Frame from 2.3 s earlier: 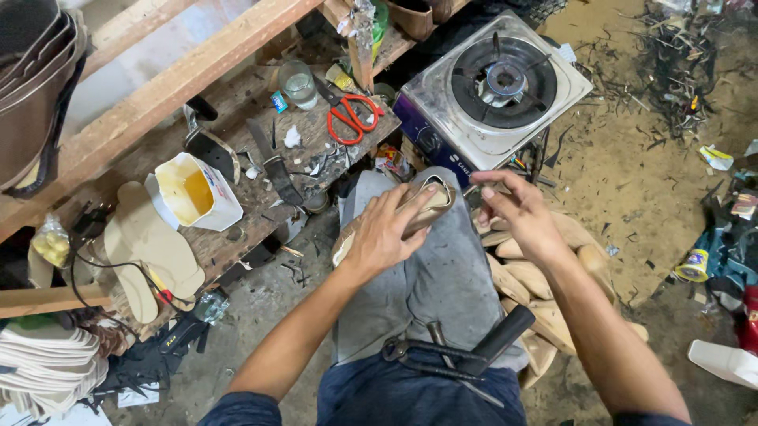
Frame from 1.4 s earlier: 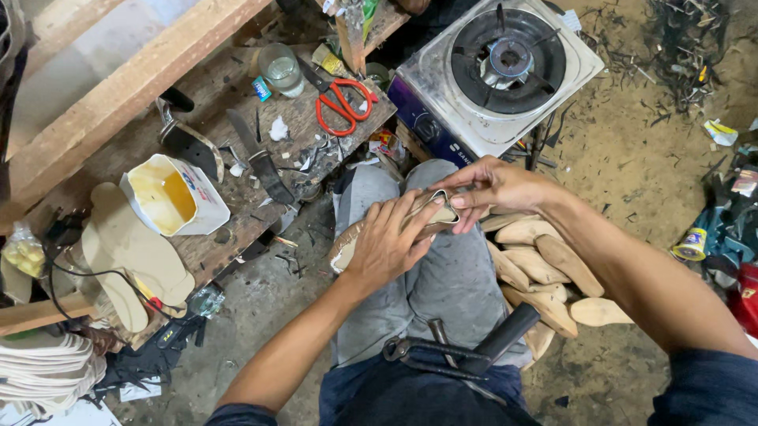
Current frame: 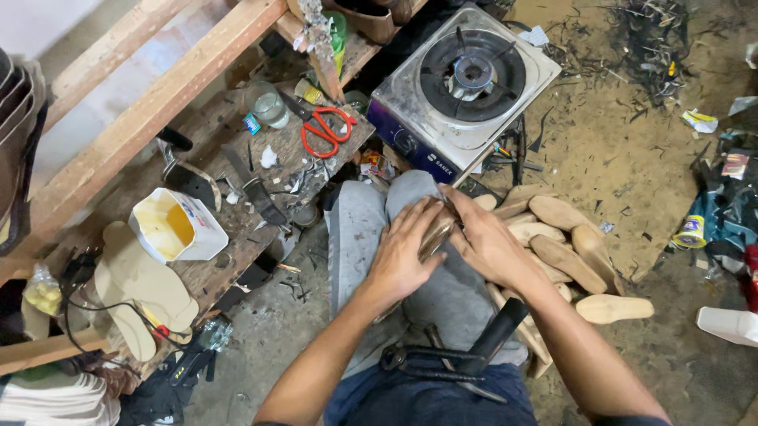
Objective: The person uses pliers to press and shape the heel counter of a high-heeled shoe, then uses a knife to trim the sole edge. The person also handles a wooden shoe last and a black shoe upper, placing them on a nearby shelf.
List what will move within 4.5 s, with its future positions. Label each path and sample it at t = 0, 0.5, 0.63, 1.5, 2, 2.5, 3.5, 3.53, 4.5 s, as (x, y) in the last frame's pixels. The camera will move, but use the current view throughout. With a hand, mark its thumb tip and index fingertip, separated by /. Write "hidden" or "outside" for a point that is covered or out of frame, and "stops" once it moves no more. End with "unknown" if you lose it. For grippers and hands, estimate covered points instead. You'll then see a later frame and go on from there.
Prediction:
bronze-brown shoe on a wooden last: (424, 246) (399, 259) (398, 265) (402, 262) (407, 262) stops
black metal pincer pliers: (426, 362) (406, 354) (419, 350) (456, 226) (454, 229) (449, 236) (439, 226) stops
left hand: (436, 247)/(433, 203) (406, 258)/(384, 194) (394, 240)/(393, 209) (398, 186)/(412, 209) (399, 181)/(403, 201) (406, 180)/(411, 200) (402, 176)/(410, 197) stops
right hand: (452, 227)/(447, 194) (417, 370)/(416, 352) (427, 357)/(428, 344) (448, 247)/(450, 241) (454, 252)/(453, 231) (466, 243)/(467, 240) (470, 235)/(463, 225) stops

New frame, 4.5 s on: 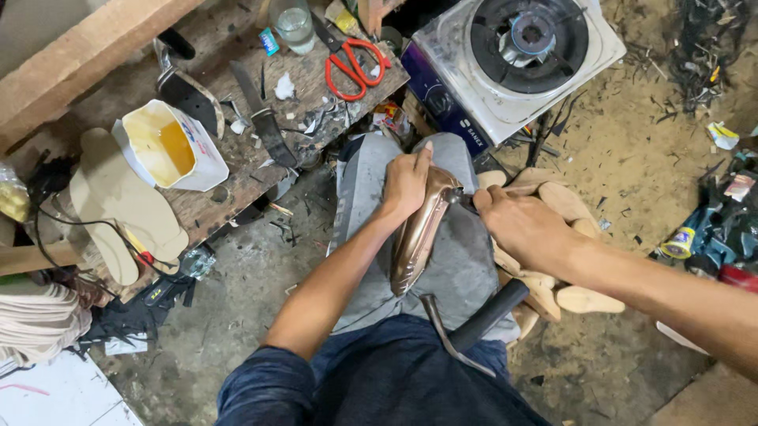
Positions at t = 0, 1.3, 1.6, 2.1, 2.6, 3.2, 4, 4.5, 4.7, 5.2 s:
bronze-brown shoe on a wooden last: (420, 231) (421, 231) (420, 233) (414, 232) (416, 207) stops
black metal pincer pliers: (474, 204) (486, 200) (486, 195) (488, 217) (435, 334) stops
cobbler's hammer with black handle: (480, 323) (480, 323) (480, 323) (480, 323) (493, 333) (605, 255) (512, 253) (461, 218) (452, 219) (447, 238)
left hand: (429, 145)/(429, 166) (429, 148)/(431, 170) (431, 153)/(432, 175) (425, 147)/(428, 172) (421, 118)/(432, 149) (433, 116)/(444, 148) stops
right hand: (501, 220)/(492, 203) (490, 217)/(485, 208) (484, 226)/(485, 216) (470, 236)/(473, 232) (497, 349)/(472, 316) (545, 287)/(545, 265) (469, 246)/(478, 223) (467, 235)/(475, 214) (461, 230)/(470, 214) (445, 246)/(466, 228)

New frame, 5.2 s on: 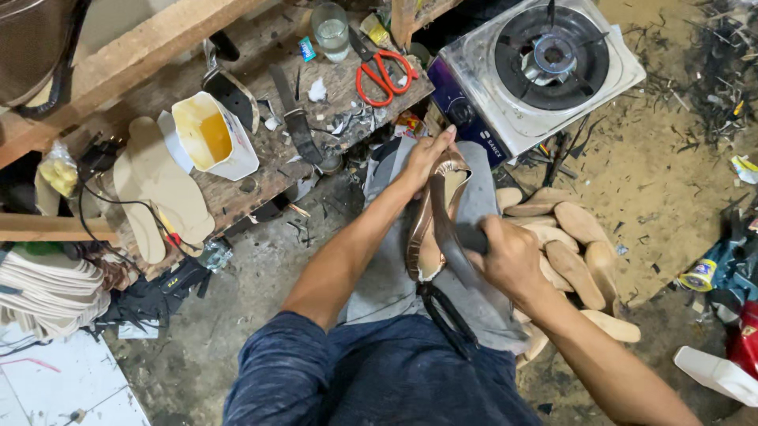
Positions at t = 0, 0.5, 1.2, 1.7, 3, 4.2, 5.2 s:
bronze-brown shoe on a wooden last: (435, 217) (435, 214) (434, 216) (431, 213) (449, 220) (457, 205) (590, 39)
cobbler's hammer with black handle: (462, 237) (480, 268) (497, 265) (495, 243) (481, 326) stops
left hand: (452, 127)/(461, 156) (451, 128)/(459, 158) (450, 131)/(458, 162) (447, 128)/(454, 159) (470, 202)/(475, 190) (453, 164)/(425, 100) (419, 303)/(406, 298)
right hand: (459, 246)/(480, 229) (468, 245)/(475, 234) (474, 254)/(487, 239) (467, 245)/(478, 231) (438, 244)/(464, 195) (513, 246)/(476, 227) (591, 84)/(617, 22)

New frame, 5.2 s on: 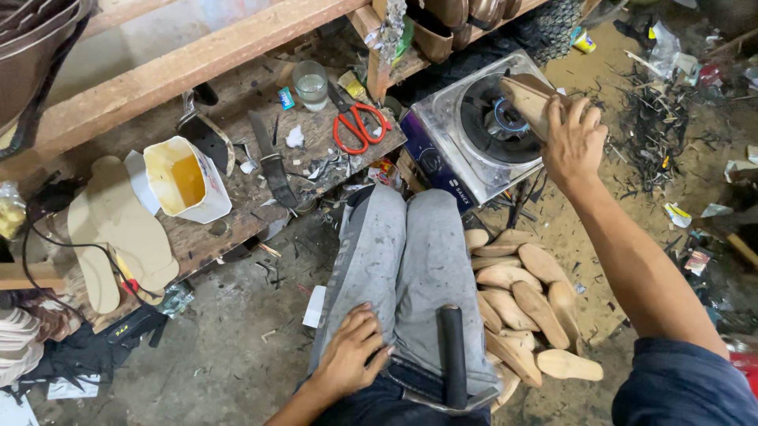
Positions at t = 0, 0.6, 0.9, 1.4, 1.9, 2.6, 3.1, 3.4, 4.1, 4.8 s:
bronze-brown shoe on a wooden last: (539, 109) (539, 109) (502, 155) (382, 238) (398, 214) (382, 259) (379, 273) (376, 273) (375, 275) (370, 277)
black metal pincer pliers: (397, 367) (397, 367) (397, 367) (397, 367) (401, 376) (408, 300) (419, 297) (389, 300) (389, 309) (366, 315)
left hand: (393, 351)/(380, 346) (389, 339)/(379, 338) (387, 298)/(385, 281) (400, 239)/(354, 159) (416, 219)/(387, 148) (360, 238)/(377, 221) (362, 263)/(377, 245) (364, 269)/(377, 250) (358, 280)/(371, 259) (348, 287)/(361, 259)
right hand: (542, 146)/(560, 97) (537, 152)/(570, 105) (517, 166)/(495, 171) (416, 320)/(401, 326) (383, 390)/(393, 376) (398, 311)/(384, 292) (402, 317)/(389, 306) (385, 306)/(396, 290) (376, 325)/(384, 316) (358, 326)/(369, 315)

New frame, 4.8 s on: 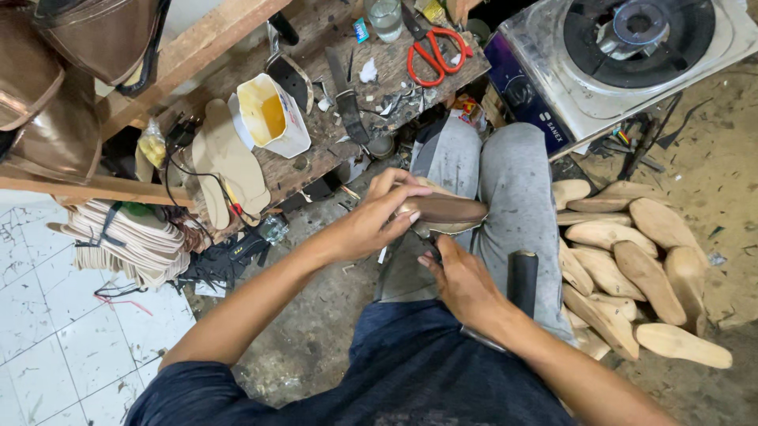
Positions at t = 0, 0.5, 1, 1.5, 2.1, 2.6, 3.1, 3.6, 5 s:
bronze-brown shoe on a wooden last: (438, 209) (437, 211) (431, 206) (496, 158) (513, 154) (508, 150) (507, 153) (503, 155) (498, 154)
black metal pincer pliers: (434, 248) (434, 253) (419, 327) (438, 309) stops
cobbler's hammer with black handle: (521, 296) (521, 296) (521, 296) (517, 326) (454, 155) (502, 180) (468, 168) (537, 183) (535, 196)
left hand: (415, 218)/(429, 191) (403, 224)/(420, 193) (392, 203)/(405, 179) (462, 180)/(432, 126) (472, 172)/(443, 131) (468, 172)/(438, 132) (471, 174)/(440, 134) (467, 173)/(438, 135) (460, 179)/(453, 132)
right hand: (425, 259)/(437, 250) (414, 267)/(418, 261) (439, 344)/(428, 313) (540, 325)/(525, 299) (469, 193)/(467, 174) (485, 187)/(499, 170) (474, 189)/(480, 187) (482, 190)/(486, 187) (512, 228)/(518, 221)

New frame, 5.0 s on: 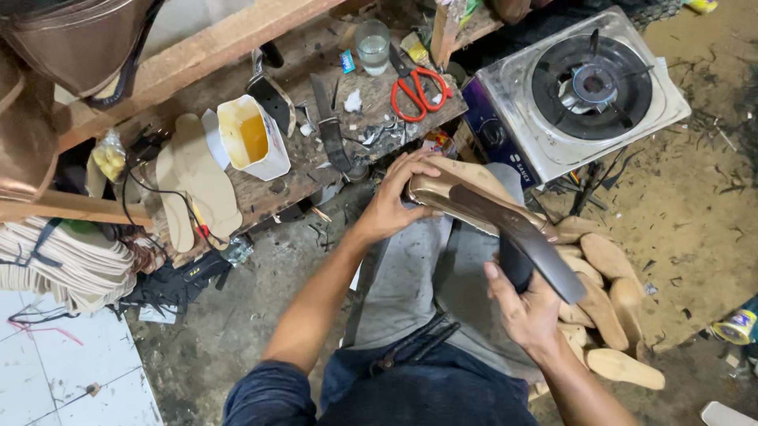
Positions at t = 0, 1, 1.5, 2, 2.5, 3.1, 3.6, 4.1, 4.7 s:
bronze-brown shoe on a wooden last: (476, 195) (480, 204) (478, 201) (458, 200) (476, 220) (475, 240) (515, 174) (456, 199) (444, 199)
cobbler's hammer with black handle: (519, 246) (422, 246) (479, 246) (509, 308) (635, 378) (569, 329) (627, 281) outside (540, 230)
left hand: (439, 215)/(435, 172) (441, 218)/(431, 181) (439, 222)/(429, 182) (439, 233)/(440, 194) (488, 265)/(491, 189) (493, 288)/(486, 213) (513, 213)/(511, 154) (495, 213)/(486, 172) (484, 212)/(472, 172)
right hand: (489, 267)/(494, 259) (437, 273)/(456, 254) (463, 265)/(468, 248) (478, 310)/(479, 309) (574, 373)/(575, 352) (555, 347)/(573, 327) (562, 280)/(563, 279) (688, 349)/(670, 319) (526, 237)/(530, 242)

